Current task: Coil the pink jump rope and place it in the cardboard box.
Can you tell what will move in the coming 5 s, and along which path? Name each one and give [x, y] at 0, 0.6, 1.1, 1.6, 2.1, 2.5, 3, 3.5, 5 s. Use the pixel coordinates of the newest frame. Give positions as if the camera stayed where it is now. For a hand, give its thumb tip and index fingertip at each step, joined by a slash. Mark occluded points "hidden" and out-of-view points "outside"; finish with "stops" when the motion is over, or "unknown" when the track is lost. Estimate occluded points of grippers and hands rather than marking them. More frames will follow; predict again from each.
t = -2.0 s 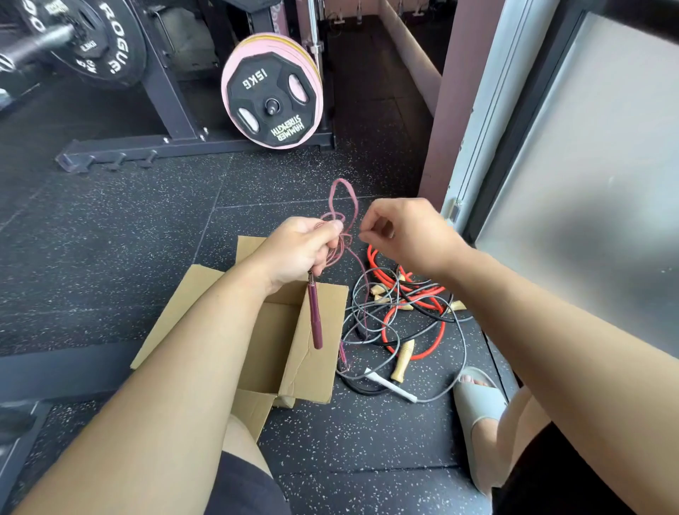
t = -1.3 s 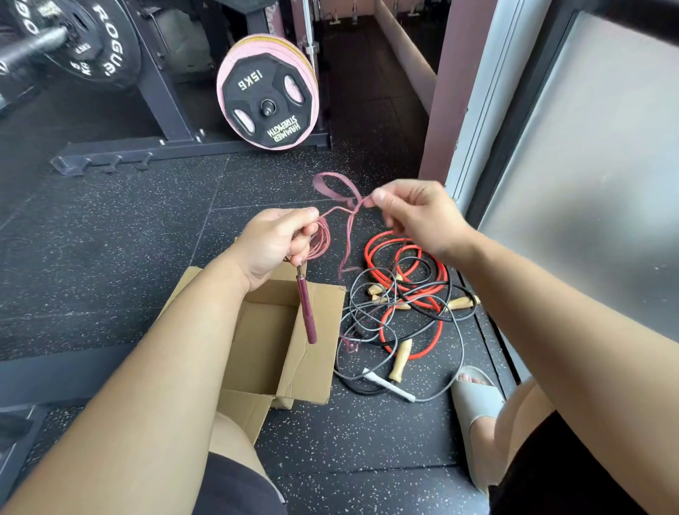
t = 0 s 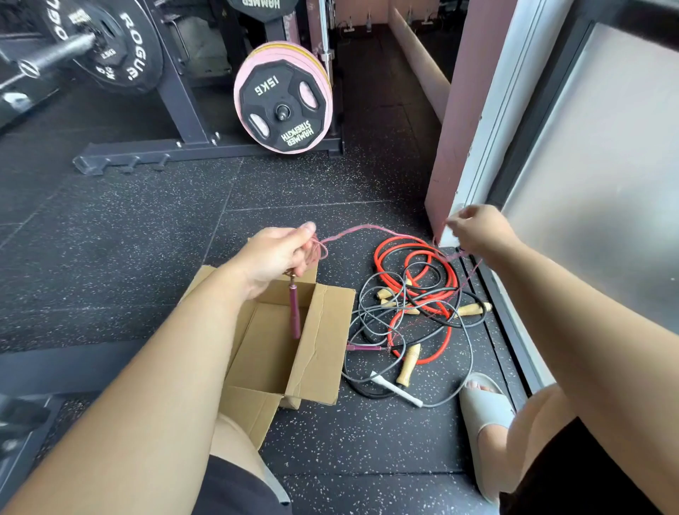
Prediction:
pink jump rope: [316, 250] [330, 234] [335, 245] [318, 230] [342, 244] [354, 288] [338, 239] [333, 217] [327, 223]
left hand: [313, 226]/[308, 253] [316, 207]/[324, 226] [327, 212]/[328, 240] [308, 199]/[324, 208] [349, 243]/[346, 262] [361, 260]/[346, 282] [323, 220]/[323, 237] [304, 192]/[305, 210] [337, 230]/[337, 243]
right hand: [451, 224]/[453, 234] [346, 274]/[341, 262] [378, 220]/[376, 234] [352, 269]/[347, 275] [358, 257]/[364, 253] [382, 258]/[387, 254] [400, 237]/[385, 235] [397, 254]/[372, 258] [351, 281]/[340, 292]

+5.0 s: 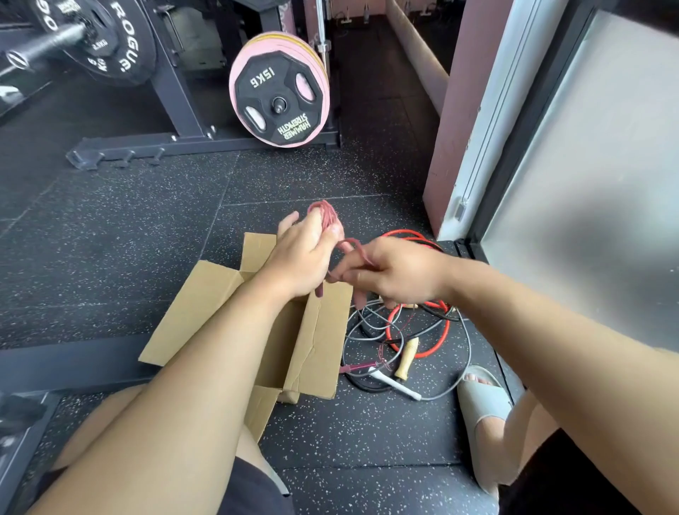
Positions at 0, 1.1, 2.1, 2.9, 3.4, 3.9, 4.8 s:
pink jump rope: [324, 216] [328, 226] [311, 218] [260, 215] [277, 217] [304, 223] [272, 213]
left hand: [334, 222]/[334, 236] [329, 215]/[336, 229] [323, 219]/[308, 235] [270, 212]/[256, 230] [291, 217]/[279, 235] [320, 222]/[306, 240] [289, 209]/[281, 229]
right hand: [349, 274]/[338, 285] [356, 246]/[351, 263] [424, 187]/[419, 212] [484, 183]/[477, 197] [423, 216]/[441, 249] [333, 258]/[338, 255] [377, 227]/[363, 231]

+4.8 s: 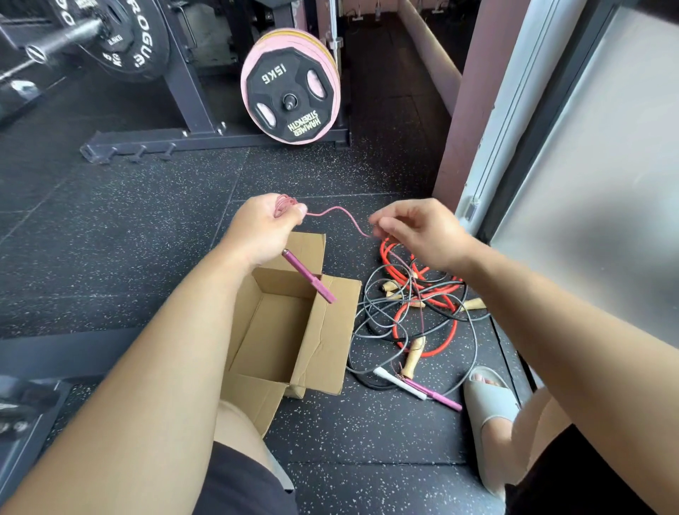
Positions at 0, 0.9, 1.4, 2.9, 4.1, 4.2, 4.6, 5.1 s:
pink jump rope: [285, 207] [277, 204] [347, 219] [334, 230] [310, 207] [304, 203] [337, 231] [371, 250]
left hand: [302, 204]/[294, 223] [296, 207]/[285, 230] [323, 196]/[332, 213] [323, 201]/[316, 234] [301, 180]/[313, 183] [306, 184]/[321, 190] [344, 232]/[330, 249] [360, 211]/[367, 239]
right hand: [389, 223]/[375, 227] [384, 234]/[385, 238] [372, 256]/[368, 259] [413, 211]/[413, 207] [368, 245]/[359, 258] [367, 255]/[351, 258] [363, 253]/[364, 261] [377, 215]/[392, 235]

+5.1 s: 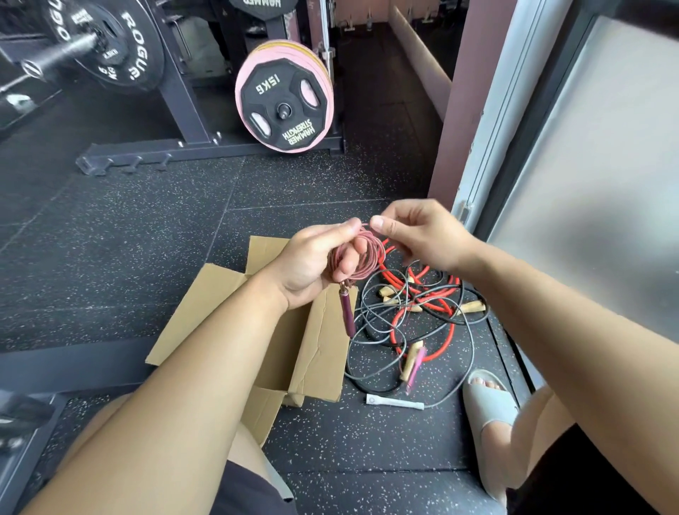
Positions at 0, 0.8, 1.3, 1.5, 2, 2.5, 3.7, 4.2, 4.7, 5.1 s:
pink jump rope: [364, 255] [302, 204] [355, 256] [348, 233] [320, 215] [336, 242] [339, 207] [354, 257] [361, 250] [361, 245]
left hand: [352, 216]/[360, 244] [314, 205]/[319, 212] [351, 229]/[352, 253] [335, 209]/[334, 231] [315, 195]/[327, 206] [344, 230]/[338, 257] [348, 210]/[340, 224] [368, 236]/[363, 257] [359, 230]/[350, 245] [360, 248]/[364, 237]
right hand: [369, 220]/[384, 240] [343, 257]/[336, 259] [346, 242]/[360, 236] [357, 212]/[371, 229] [358, 258]/[352, 262] [348, 257]/[360, 267] [357, 253]/[355, 250] [375, 253]/[361, 226] [359, 259]/[357, 256] [369, 256]/[360, 245]

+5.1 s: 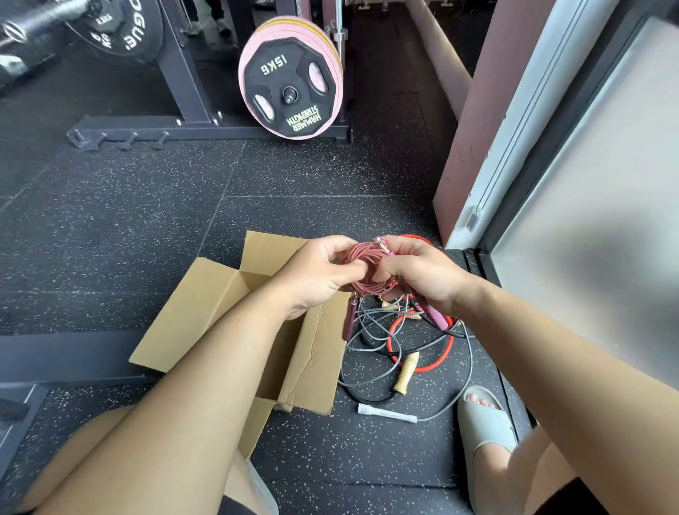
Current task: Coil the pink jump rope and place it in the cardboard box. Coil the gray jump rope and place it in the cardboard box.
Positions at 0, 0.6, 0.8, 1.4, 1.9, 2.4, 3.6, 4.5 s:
pink jump rope: [367, 268] [278, 277] [256, 293] [257, 313] [254, 309] [249, 300] [251, 302] [274, 316]
left hand: [365, 269]/[371, 258] [281, 269]/[286, 267] [256, 284]/[258, 284] [256, 314]/[254, 315] [252, 324]/[248, 321] [264, 328]/[249, 313] [259, 320]/[260, 318] [367, 366]/[370, 362]
right hand: [375, 282]/[366, 268] [281, 268]/[290, 258] [257, 281]/[265, 279] [254, 309]/[259, 305] [256, 306]/[261, 301] [254, 298]/[267, 300] [269, 295]/[270, 297] [400, 365]/[400, 367]

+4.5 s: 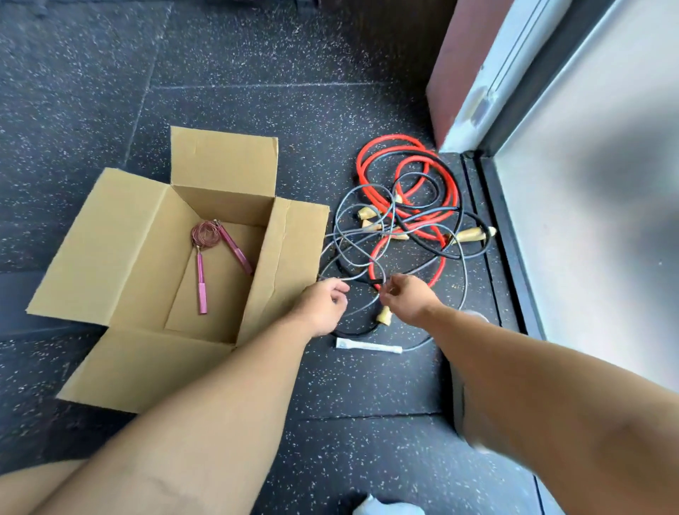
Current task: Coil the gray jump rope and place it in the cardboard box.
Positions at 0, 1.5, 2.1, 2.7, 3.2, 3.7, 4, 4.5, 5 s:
gray jump rope: [366, 236] [367, 247] [362, 247] [353, 64] [352, 78] [323, 68] [324, 18] [312, 15] [311, 118]
left hand: [344, 301]/[349, 295] [352, 314]/[355, 306] [371, 267]/[366, 265] [354, 69]/[384, 121] [346, 38]/[409, 94] [305, 43]/[363, 100] outside outside/[332, 1] outside/[312, 108]
right hand: [384, 297]/[385, 299] [394, 362]/[384, 353] [367, 257]/[391, 274] outside/[429, 29] [394, 61]/[366, 69] [369, 19]/outside [396, 13]/[390, 50] [312, 138]/[300, 145] [319, 72]/[333, 106]

